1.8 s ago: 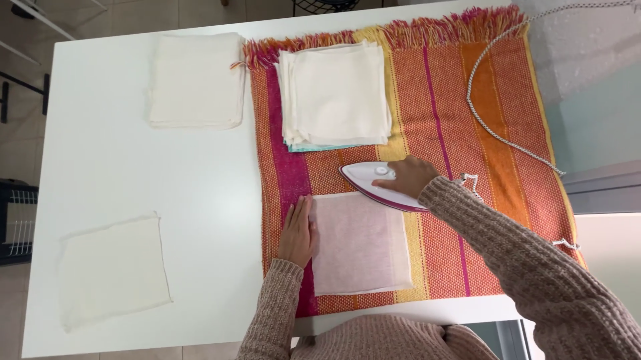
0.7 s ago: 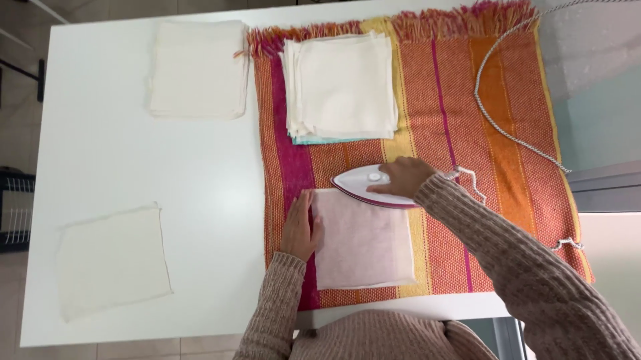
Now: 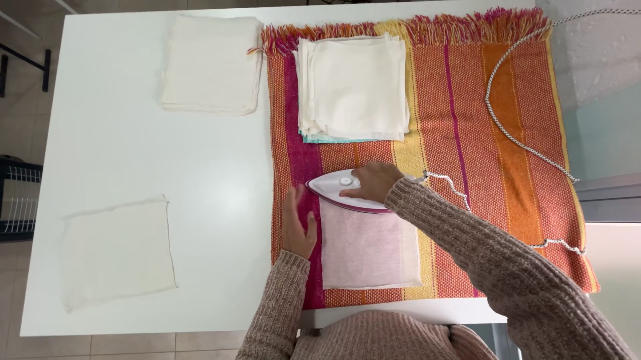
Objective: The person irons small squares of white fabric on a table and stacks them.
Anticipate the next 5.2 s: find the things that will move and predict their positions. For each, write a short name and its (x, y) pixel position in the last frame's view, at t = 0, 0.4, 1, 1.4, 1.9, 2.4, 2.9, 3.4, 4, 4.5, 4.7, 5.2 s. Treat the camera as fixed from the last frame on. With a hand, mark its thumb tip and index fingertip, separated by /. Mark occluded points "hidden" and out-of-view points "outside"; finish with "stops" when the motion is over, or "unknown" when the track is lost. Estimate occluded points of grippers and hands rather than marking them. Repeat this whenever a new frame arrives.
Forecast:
white and magenta iron: (358, 190) (399, 187) (468, 196) (479, 181) stops
white fabric square: (370, 241) (370, 241) (364, 241) (365, 233) (349, 149) (355, 87) stops
white fabric square: (211, 64) (211, 64) (211, 64) (211, 64) (211, 64) (211, 64) (211, 64) (215, 58) (216, 54) (209, 55) (203, 39) (329, 149)
left hand: (310, 210)/(292, 187) (319, 210)/(313, 185) (388, 197)/(381, 184) (395, 189)/(397, 183) (310, 93)/(306, 85) (261, 45)/(261, 35) (235, 82)/(236, 75) (209, 64)/(212, 59) (216, 68)/(214, 54) (216, 66)/(219, 68) (168, 46)/(168, 41) (341, 126)/(337, 103)
right hand: (343, 194)/(359, 181) (385, 179)/(402, 172) (471, 175)/(499, 164) (400, 239)/(415, 207) (412, 135)/(410, 122) (387, 59)/(394, 43) (365, 177)/(366, 169) (367, 179)/(367, 172) (339, 158)/(338, 147) (346, 169)/(347, 160) (344, 169)/(345, 160) (329, 145)/(326, 127)

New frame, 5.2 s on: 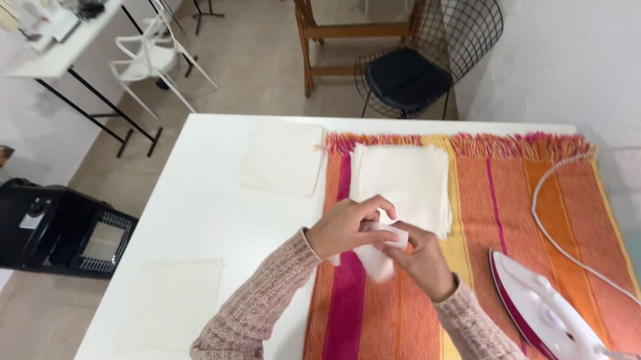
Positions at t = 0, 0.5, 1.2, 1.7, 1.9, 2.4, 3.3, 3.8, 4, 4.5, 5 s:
white and magenta iron: (546, 312) (546, 312) (546, 312) (546, 312) (546, 312) (555, 323) (411, 326) (408, 339) (409, 285) outside (440, 299)
white fabric square: (379, 248) (424, 253) (416, 316) (414, 319) (414, 328) (419, 334) stops
left hand: (394, 238)/(391, 217) (378, 247)/(382, 236) (366, 350)/(378, 348) outside outside (344, 353)/(353, 353) (319, 340)/(325, 323) (316, 342)/(325, 325) (316, 342)/(324, 326) (336, 318)/(337, 304) (328, 313)/(335, 296)
right hand: (380, 249)/(380, 233) (477, 248)/(486, 241) outside outside outside (547, 321)/(569, 308) (393, 335)/(411, 321) (394, 347)/(409, 326) (388, 279)/(411, 277) outside (423, 295)/(443, 295)

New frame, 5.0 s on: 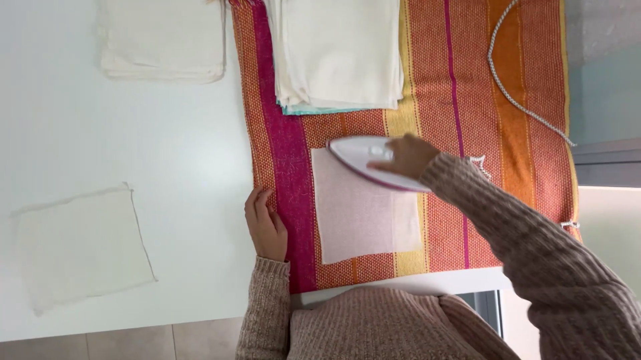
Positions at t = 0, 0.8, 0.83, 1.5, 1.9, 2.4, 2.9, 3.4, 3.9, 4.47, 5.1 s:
white and magenta iron: (384, 163) (402, 160) (403, 158) (488, 157) (488, 162) (488, 162) (488, 162) (488, 162) (488, 162) (488, 162) (481, 158)
left hand: (270, 210)/(273, 191) (288, 191)/(280, 172) (295, 187)/(286, 168) (321, 162)/(312, 148) (315, 159)/(311, 155) (315, 158)/(315, 153) (315, 155)/(314, 147) (307, 155)/(313, 151) (299, 168)/(314, 149) (394, 182)/(401, 154) (401, 183)/(405, 153)
right hand: (368, 166)/(387, 160) (388, 152)/(411, 150) (389, 152)/(412, 148) (448, 127)/(457, 108) (394, 145)/(400, 138) (398, 149)/(402, 139) (400, 145)/(402, 140) (409, 149)/(406, 149) (413, 154)/(407, 148) (413, 162)/(404, 148) (469, 152)/(485, 140)

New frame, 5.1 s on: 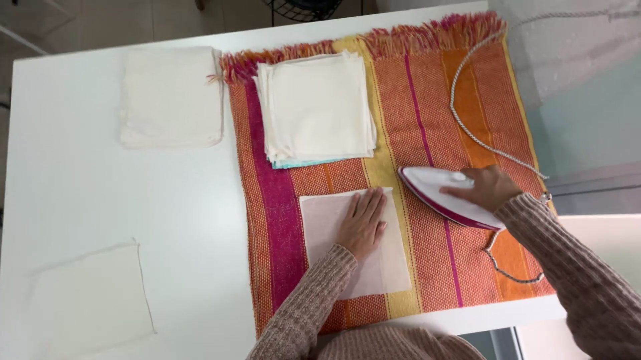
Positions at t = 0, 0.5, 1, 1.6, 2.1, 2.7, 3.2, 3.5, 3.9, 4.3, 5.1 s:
white and magenta iron: (456, 196) (429, 190) (408, 188) (376, 187) (350, 189) (326, 190) (325, 191) (331, 193) (370, 193) (408, 192) (373, 194)
left hand: (385, 223)/(385, 195) (370, 218)/(376, 195) (311, 200)/(316, 196) (304, 204)/(310, 199) (287, 211)/(295, 202) (261, 211)/(264, 199) (261, 213)/(264, 201) (272, 215)/(275, 197) (296, 216)/(297, 193) (294, 216)/(295, 193) (283, 216)/(285, 190)
right hand: (444, 191)/(459, 180) (425, 198)/(434, 179) (404, 198)/(415, 181) (370, 198)/(383, 181) (341, 198)/(355, 181) (314, 199)/(328, 179) (310, 193)/(326, 176) (318, 194)/(333, 178) (356, 193)/(372, 178) (392, 184)/(408, 171) (362, 199)/(372, 179)

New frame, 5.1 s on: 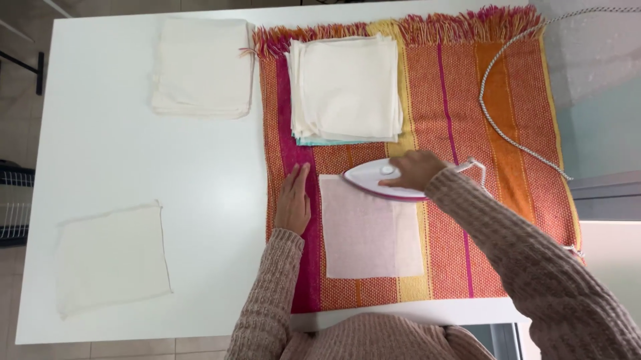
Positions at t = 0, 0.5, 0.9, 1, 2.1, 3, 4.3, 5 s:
white and magenta iron: (393, 178) (355, 177) (412, 183) (443, 188) (488, 196) stops
white fabric square: (372, 226) (372, 226) (372, 226) (372, 226) (393, 241) (369, 214) (371, 242) (374, 243)
left hand: (301, 191)/(306, 164) (292, 197)/(287, 166) (342, 185)/(336, 159) (361, 189)/(357, 161) (393, 218)/(387, 211) (330, 261)/(328, 256) (333, 196)/(334, 195) (326, 198)/(332, 196)
right hand: (380, 183)/(392, 165) (342, 181)/(361, 166) (396, 176)/(416, 163) (429, 180)/(449, 172) (436, 262)/(437, 246) (413, 275)/(416, 268) (405, 197)/(409, 189) (413, 194)/(413, 193)

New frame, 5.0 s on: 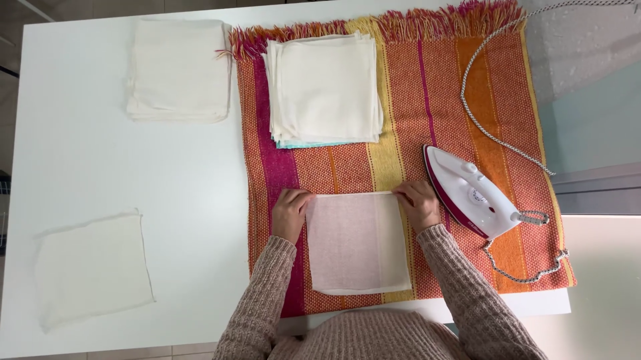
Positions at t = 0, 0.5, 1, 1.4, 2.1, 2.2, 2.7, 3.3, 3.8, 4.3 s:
white and magenta iron: (471, 192) (471, 192) (471, 192) (451, 201) (426, 191) (424, 190) (402, 186) (386, 185) (366, 183) (334, 188)
left hand: (307, 199)/(313, 197) (364, 195)/(354, 207) (390, 227)/(390, 198) (388, 227)/(390, 198) (345, 195)/(352, 190) (343, 193)/(349, 191) (334, 193)/(339, 191) (307, 195)/(313, 192) (300, 197)/(307, 193) (267, 205)/(261, 185)
right hand: (395, 192)/(395, 191) (394, 192)/(391, 191) (457, 178)/(478, 150) (448, 203)/(461, 186) (423, 200)/(432, 183) (421, 200)/(431, 183) (400, 196)/(409, 179) (381, 192)/(394, 179) (360, 194)/(372, 177) (323, 197)/(337, 180)

